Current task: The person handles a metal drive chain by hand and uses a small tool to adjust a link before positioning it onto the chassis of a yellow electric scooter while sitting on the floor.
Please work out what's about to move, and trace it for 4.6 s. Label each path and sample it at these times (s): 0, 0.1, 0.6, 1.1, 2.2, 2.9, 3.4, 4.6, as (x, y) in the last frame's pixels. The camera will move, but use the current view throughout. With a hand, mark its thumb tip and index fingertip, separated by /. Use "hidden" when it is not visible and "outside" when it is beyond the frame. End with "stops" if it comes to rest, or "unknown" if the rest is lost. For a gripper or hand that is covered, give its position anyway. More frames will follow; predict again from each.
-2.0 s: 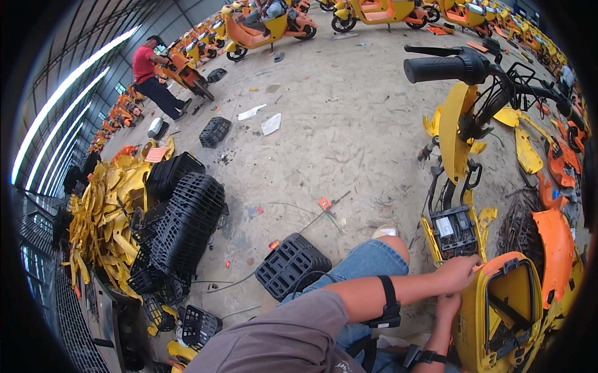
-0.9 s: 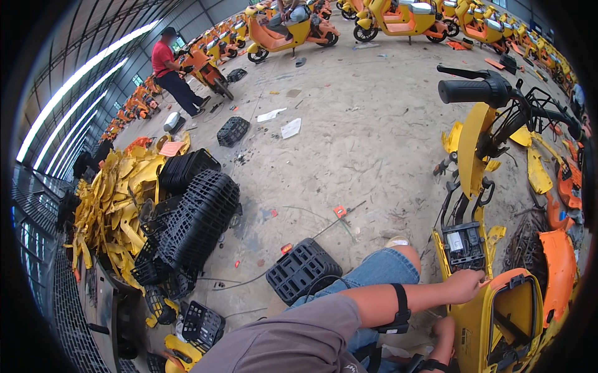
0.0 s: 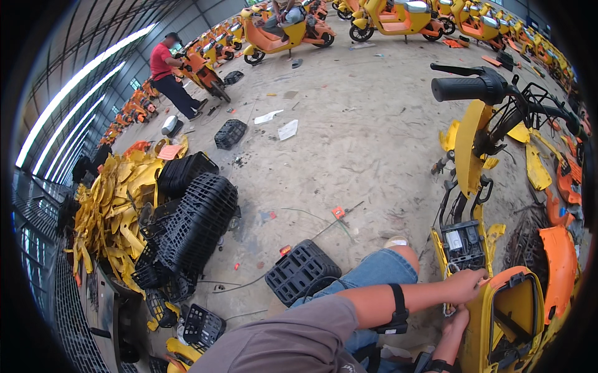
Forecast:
silver metal drive chain: (449, 309) (451, 309) (457, 302) (459, 298) (452, 307) (453, 311) (454, 312) (473, 324)
left hand: (476, 287)/(483, 278) (475, 286)/(483, 276) (467, 265)/(473, 252) (453, 258)/(458, 247) (420, 290)/(423, 286) (423, 298)/(424, 293) (423, 306)/(436, 292) (435, 317)/(434, 318)
right hand: (462, 299)/(458, 299) (465, 298)/(461, 296) (470, 302)/(463, 300) (477, 311)/(469, 311) (483, 316)/(480, 312) (488, 320)/(485, 315) (488, 320)/(486, 314) (514, 337)/(509, 332)

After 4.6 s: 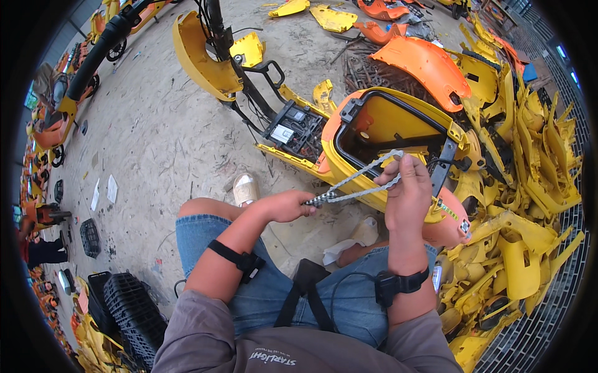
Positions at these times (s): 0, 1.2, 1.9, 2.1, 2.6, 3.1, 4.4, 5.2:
silver metal drive chain: (350, 186) (348, 189) (348, 185) (347, 187) (349, 185) (347, 186) (297, 186) (281, 172)
left hand: (314, 211)/(316, 211) (312, 214)/(309, 212) (307, 208)/(306, 210) (306, 209)/(305, 210) (316, 210)/(310, 207) (315, 211)/(306, 209) (291, 178)/(288, 172) (259, 148)/(257, 144)
right hand: (409, 158)/(397, 159) (396, 160)/(386, 158) (400, 157)/(390, 157) (394, 161)/(385, 159) unknown

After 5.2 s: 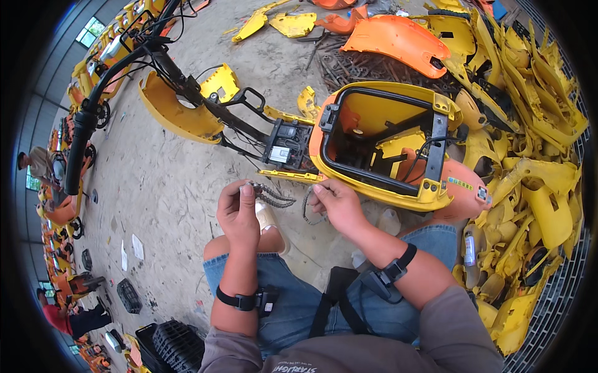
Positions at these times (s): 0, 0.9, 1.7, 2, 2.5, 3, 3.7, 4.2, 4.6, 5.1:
silver metal drive chain: (278, 200) (306, 200) (307, 200) (303, 189) (295, 190) (305, 194) (302, 194) (292, 197) (290, 191) (281, 192)
left hand: (249, 186)/(247, 182) (259, 181)/(280, 172) (275, 184)/(295, 178) (267, 185)/(283, 170) (261, 187)/(271, 168) (288, 192)/(293, 182) (287, 184)/(313, 184) (265, 177)/(283, 173) (262, 176)/(278, 163) (268, 187)/(264, 164)
right hand: (316, 188)/(313, 192) (317, 191)/(298, 182) (313, 190)/(305, 175) (319, 196)/(311, 185) (304, 216)/(300, 211) (307, 208)/(299, 206) (307, 209)/(301, 209) (305, 220)/(310, 223) (307, 215)/(312, 214) (308, 212)/(301, 214)

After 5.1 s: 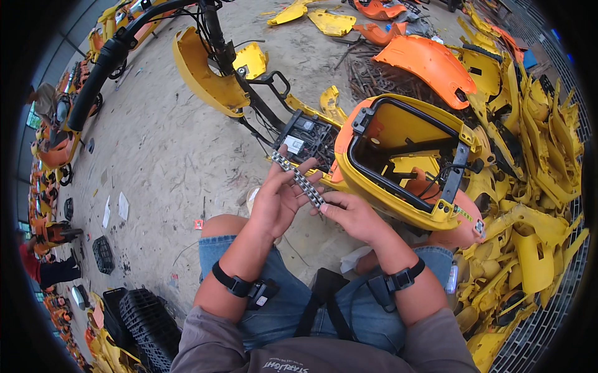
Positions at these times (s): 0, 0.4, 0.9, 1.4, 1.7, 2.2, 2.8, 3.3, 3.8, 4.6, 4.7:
left hand: (291, 172)/(289, 149) (291, 175)/(301, 159) (295, 177)/(295, 157) (300, 179)/(296, 153) (299, 177)/(299, 154) (296, 176)/(297, 156) (297, 177)/(303, 160) (290, 174)/(307, 168) (288, 171)/(305, 165) stops
right hand: (323, 207)/(314, 208) (323, 205)/(316, 210) (323, 207)/(315, 208) (325, 207)/(317, 211) (326, 208)/(318, 212) (325, 206)/(317, 211) (327, 206)/(318, 210) (324, 210)/(317, 214) (319, 215)/(313, 214) (316, 216)/(327, 216) (315, 216)/(328, 216)

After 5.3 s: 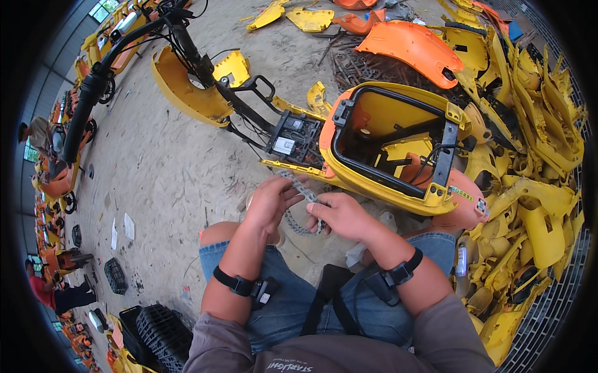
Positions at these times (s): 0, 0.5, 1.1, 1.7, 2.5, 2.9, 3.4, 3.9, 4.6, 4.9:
silver metal drive chain: (304, 198) (308, 204) (305, 190) (302, 183) (294, 188) (283, 205) (294, 206) (285, 180) (300, 180) (308, 180)
left hand: (287, 178)/(298, 174) (295, 185)/(293, 188) (274, 171)/(287, 176) (272, 176)/(280, 171) (244, 165)/(260, 164) (248, 174)/(265, 163) (275, 195)/(289, 172) (269, 177)/(277, 160) (281, 167)/(285, 155) (295, 166)/(294, 155)
right hand: (311, 207)/(311, 218) (322, 193)/(316, 205) (335, 180)/(322, 191) (339, 174)/(324, 183) (338, 177)/(327, 184) (313, 194)/(310, 197) (308, 202)/(314, 193) (312, 199)/(314, 189) (308, 204)/(298, 195) (315, 200)/(305, 194)

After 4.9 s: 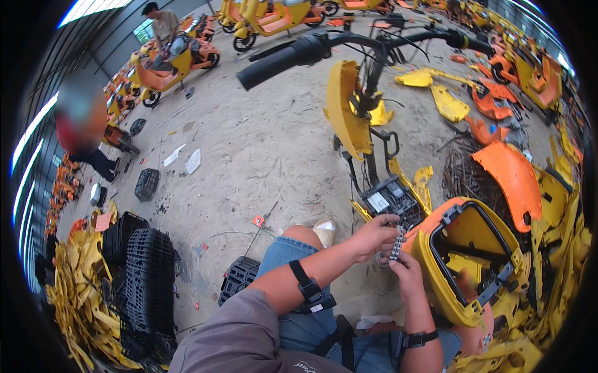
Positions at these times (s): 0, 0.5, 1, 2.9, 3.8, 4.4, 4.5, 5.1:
silver metal drive chain: (396, 246) (396, 254) (395, 259) (395, 234) (403, 233) (407, 227) (408, 226) (413, 232)
left hand: (397, 231)/(397, 221) (401, 242)/(401, 229) (402, 241)/(405, 242) (394, 245)/(398, 242) (396, 244)/(396, 250) (399, 236)/(397, 244) (402, 238)/(398, 244) (408, 242)/(409, 243)
right hand: (392, 264)/(387, 254) (398, 259)/(392, 257) (410, 248)/(400, 246) (419, 231)/(397, 222) (425, 239)/(405, 216) (431, 231)/(407, 210) (431, 232)/(408, 211) (427, 236)/(409, 221)

